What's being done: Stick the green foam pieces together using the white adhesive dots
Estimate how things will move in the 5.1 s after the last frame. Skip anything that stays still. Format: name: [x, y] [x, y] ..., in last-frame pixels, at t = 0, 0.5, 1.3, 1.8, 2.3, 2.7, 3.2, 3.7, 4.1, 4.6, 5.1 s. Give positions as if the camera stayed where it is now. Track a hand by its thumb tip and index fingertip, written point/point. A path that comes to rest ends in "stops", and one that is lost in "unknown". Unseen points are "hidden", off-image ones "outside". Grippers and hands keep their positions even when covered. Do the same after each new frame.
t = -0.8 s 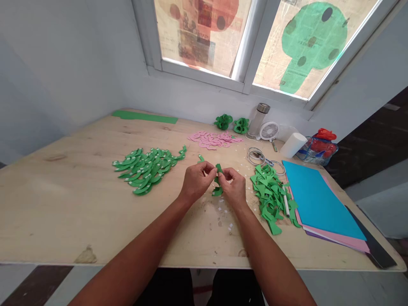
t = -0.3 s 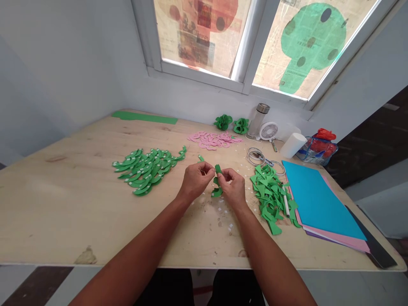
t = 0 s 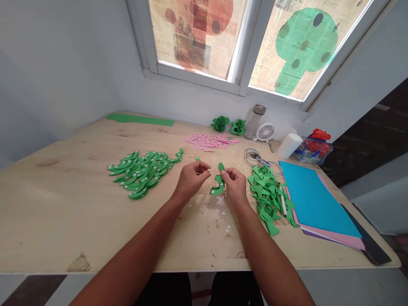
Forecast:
curved green foam leaf chain: [219, 179] [222, 177] [213, 169] [213, 169] [215, 167] [215, 168] [215, 169] [215, 169] [211, 166] stops
left hand: [210, 172]/[211, 172] [222, 177]/[221, 178] [214, 171]/[209, 172] [215, 173]/[213, 175] [215, 172]/[214, 172] [216, 173]/[215, 173] [216, 174]/[215, 175] [218, 174]/[217, 175] [214, 169]/[212, 171] [216, 169]/[214, 171] [219, 173]/[216, 176]
right hand: [221, 171]/[220, 174] [223, 170]/[223, 173] [213, 178]/[213, 173] [213, 178]/[214, 174] [217, 175]/[215, 178] [216, 174]/[216, 178] [218, 175]/[217, 179] [218, 177]/[217, 178] [221, 175]/[218, 172] [217, 174]/[220, 176] [217, 174]/[218, 173]

